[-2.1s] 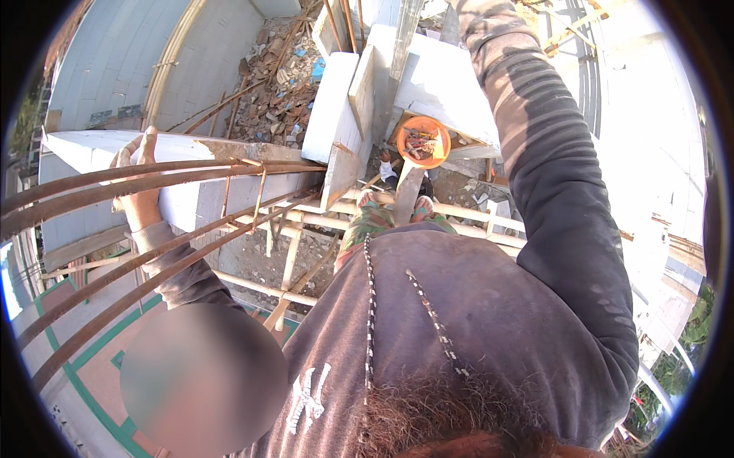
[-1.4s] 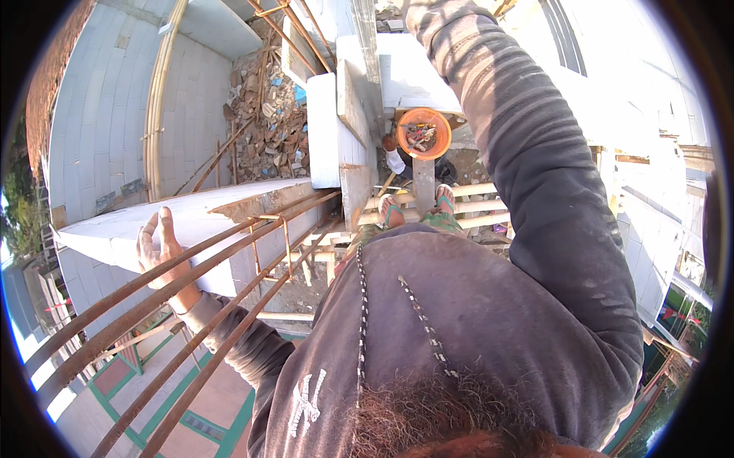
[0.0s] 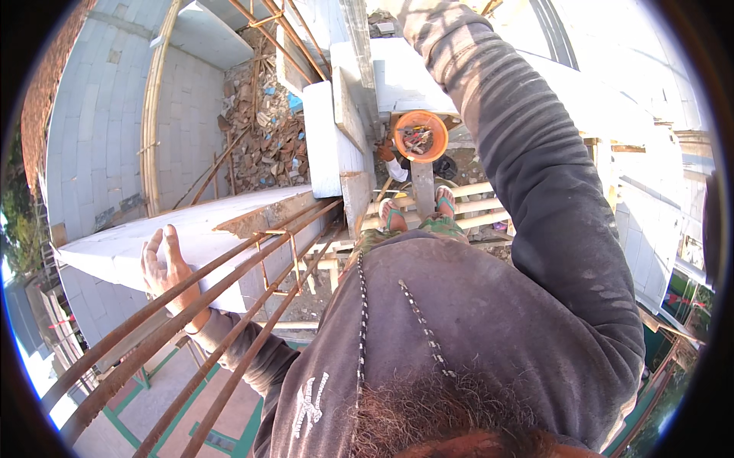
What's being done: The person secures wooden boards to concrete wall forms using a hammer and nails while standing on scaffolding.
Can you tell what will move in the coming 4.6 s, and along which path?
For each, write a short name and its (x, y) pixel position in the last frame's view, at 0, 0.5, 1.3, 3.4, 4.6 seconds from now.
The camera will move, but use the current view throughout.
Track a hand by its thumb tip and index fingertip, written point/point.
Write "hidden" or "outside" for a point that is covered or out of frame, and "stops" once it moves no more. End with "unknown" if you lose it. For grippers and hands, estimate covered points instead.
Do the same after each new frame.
long grey metal channel: (359, 46) (361, 45) (360, 47) (350, 30) (348, 30)
left hand: (173, 233)/(164, 233) (173, 231)/(166, 232) (173, 231)/(165, 233) outside outside
right hand: outside outside outside (403, 14)/(406, 3) (514, 210)/(512, 216)

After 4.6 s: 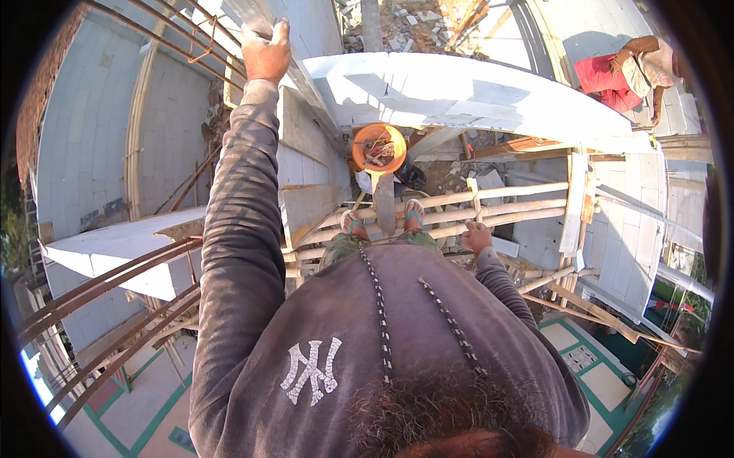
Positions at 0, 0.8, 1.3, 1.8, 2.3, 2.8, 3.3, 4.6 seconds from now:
long grey metal channel: (279, 55) (281, 51) (282, 53) (280, 52) (260, 38) (251, 33) (252, 35) (253, 28)
left hand: (286, 23)/(267, 25) (285, 21)/(271, 26) (284, 22)/(271, 27) (285, 23)/(269, 27) (272, 27)/(262, 34) (265, 31)/(263, 20) (266, 36)/(263, 21) (282, 23)/(269, 24)
right hand: (467, 221)/(466, 227) (463, 246)/(465, 241) (459, 238)/(454, 240) (453, 239)/(455, 239) (452, 241)/(453, 236) (450, 248)/(449, 247) (451, 240)/(450, 240) (452, 245)/(454, 242)

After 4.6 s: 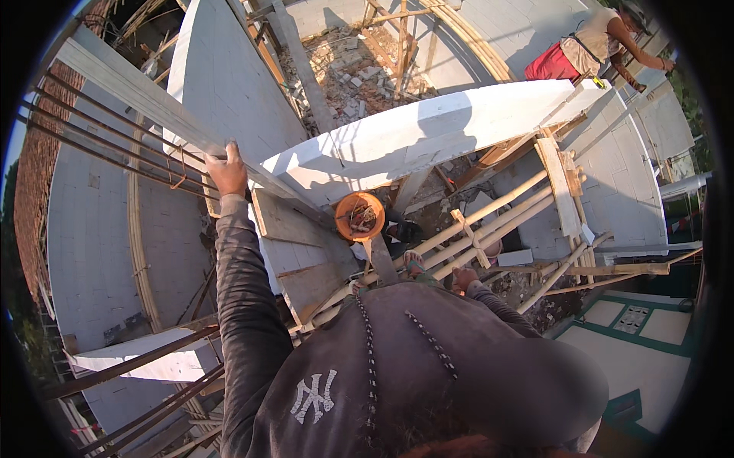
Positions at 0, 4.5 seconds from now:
long grey metal channel: (212, 149) (277, 181)
left hand: (233, 139)/(224, 142) (260, 155)/(235, 156)
right hand: (453, 278)/(454, 274) (379, 285)/(374, 278)

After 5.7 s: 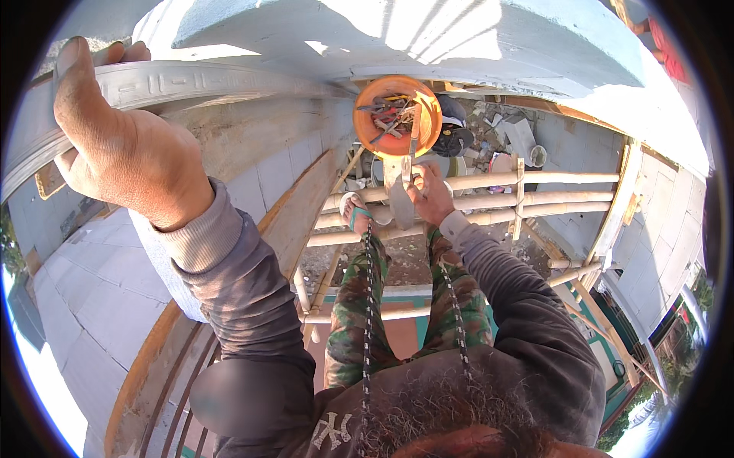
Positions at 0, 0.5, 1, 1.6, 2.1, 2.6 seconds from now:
long grey metal channel: (161, 84) (200, 85) (200, 89) (91, 142) hidden hidden
wooden-handled hammer: (413, 143) (444, 102) (429, 100) (433, 108) stops
left hand: (122, 68)/(102, 43) (89, 49)/(93, 51) (117, 59)/(98, 51) (108, 96)/(125, 79) unknown
right hand: (414, 190)/(414, 171) (393, 139)/(398, 126) (392, 133)/(391, 118) (455, 206)/(459, 197) (309, 221)/(337, 108) unknown

